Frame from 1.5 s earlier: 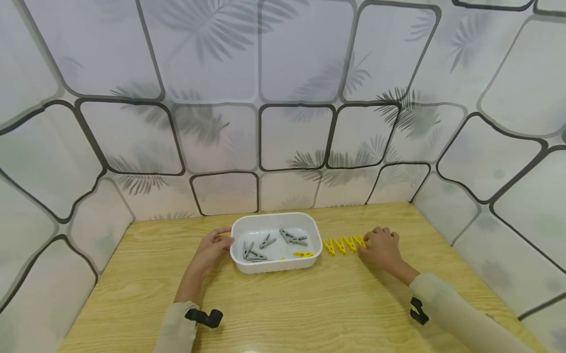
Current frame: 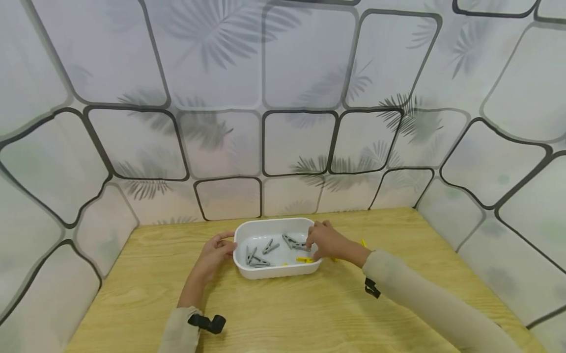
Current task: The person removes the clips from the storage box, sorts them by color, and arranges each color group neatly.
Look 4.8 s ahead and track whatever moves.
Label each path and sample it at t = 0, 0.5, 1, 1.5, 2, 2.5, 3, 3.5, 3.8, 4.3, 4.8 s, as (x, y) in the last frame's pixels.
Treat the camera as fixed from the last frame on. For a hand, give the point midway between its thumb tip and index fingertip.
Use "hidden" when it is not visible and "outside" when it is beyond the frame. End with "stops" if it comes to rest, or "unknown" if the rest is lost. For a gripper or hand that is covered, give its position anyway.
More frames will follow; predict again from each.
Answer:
yellow clothespin: (305, 260) (305, 260) (302, 257) (301, 256) (298, 254) (298, 250) (300, 246) (306, 231) (327, 225) (359, 224) (370, 232)
right hand: (310, 256) (308, 257) (306, 256) (304, 256) (304, 254) (303, 250) (304, 248) (311, 235) (330, 231) (363, 229) (374, 237)

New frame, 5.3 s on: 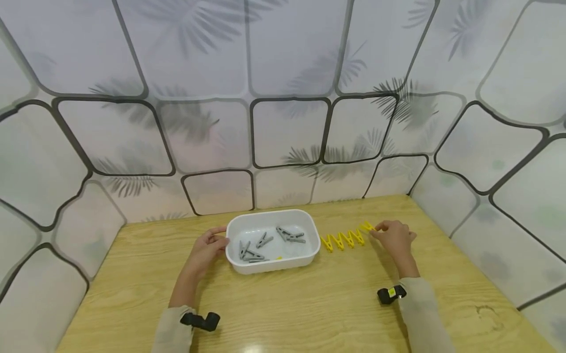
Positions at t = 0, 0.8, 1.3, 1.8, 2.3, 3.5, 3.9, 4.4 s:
right hand: (373, 231) (374, 240) (371, 243) (371, 242) (360, 229) (303, 207) (285, 227) (278, 255)

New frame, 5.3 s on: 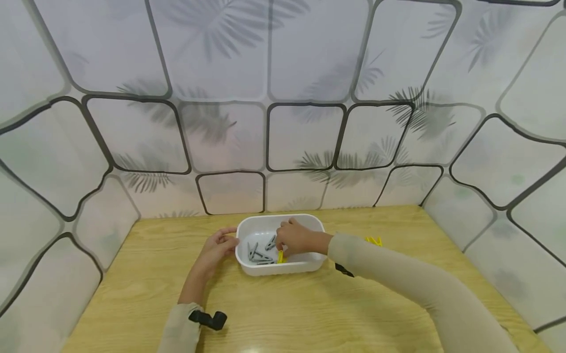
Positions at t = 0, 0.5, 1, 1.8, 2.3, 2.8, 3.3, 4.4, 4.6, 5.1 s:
yellow clothespin: (281, 257) (280, 257) (280, 257) (279, 259) (281, 260) (281, 259) (287, 255) (308, 233) (314, 231) (338, 227)
right hand: (282, 255) (281, 255) (277, 255) (279, 261) (282, 259) (282, 260) (291, 254) (311, 234) (316, 234) (337, 230)

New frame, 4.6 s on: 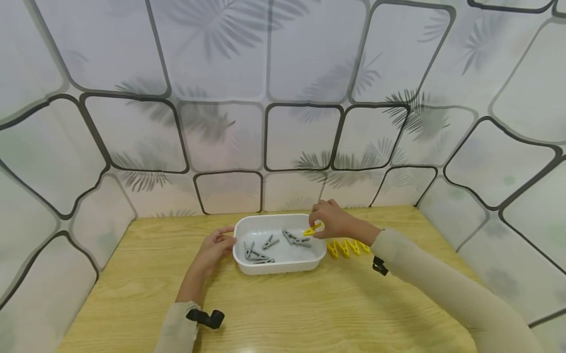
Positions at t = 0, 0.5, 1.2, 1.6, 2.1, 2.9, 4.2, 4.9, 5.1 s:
yellow clothespin: (311, 230) (335, 226) (350, 227) (361, 229) (382, 229) (387, 239) (384, 243) (387, 247) (387, 247)
right hand: (313, 233) (333, 229) (349, 229) (359, 231) (380, 231) (385, 240) (384, 245) (360, 221) (345, 214)

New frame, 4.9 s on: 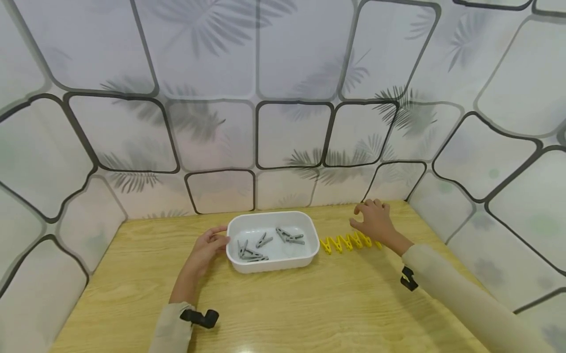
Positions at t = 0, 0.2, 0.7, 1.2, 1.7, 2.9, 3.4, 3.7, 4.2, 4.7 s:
gray clothespin: (295, 238) (295, 238) (295, 238) (295, 238) (295, 238) (289, 239) (290, 239) (294, 240) (301, 241) (311, 235)
right hand: (352, 218) (337, 211) (304, 220) (299, 232) (298, 237) (293, 241) (292, 241) (293, 240) (306, 236) (313, 234)

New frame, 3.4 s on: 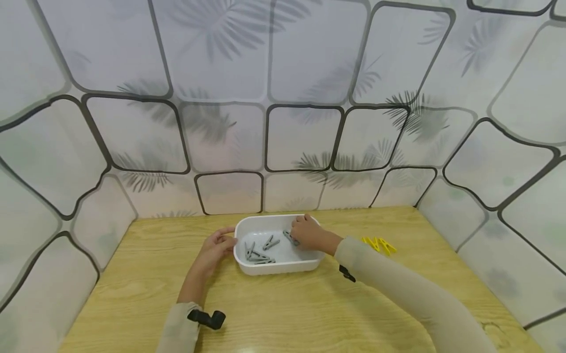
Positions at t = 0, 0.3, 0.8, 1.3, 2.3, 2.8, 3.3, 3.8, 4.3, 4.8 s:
gray clothespin: (297, 242) (301, 243) (308, 244) (319, 239) (346, 247) (345, 259) (342, 263) (338, 265) stops
right hand: (299, 244) (300, 243) (313, 239) (321, 237) (349, 249) (348, 262) (347, 270) (344, 273) (344, 272) (340, 252)

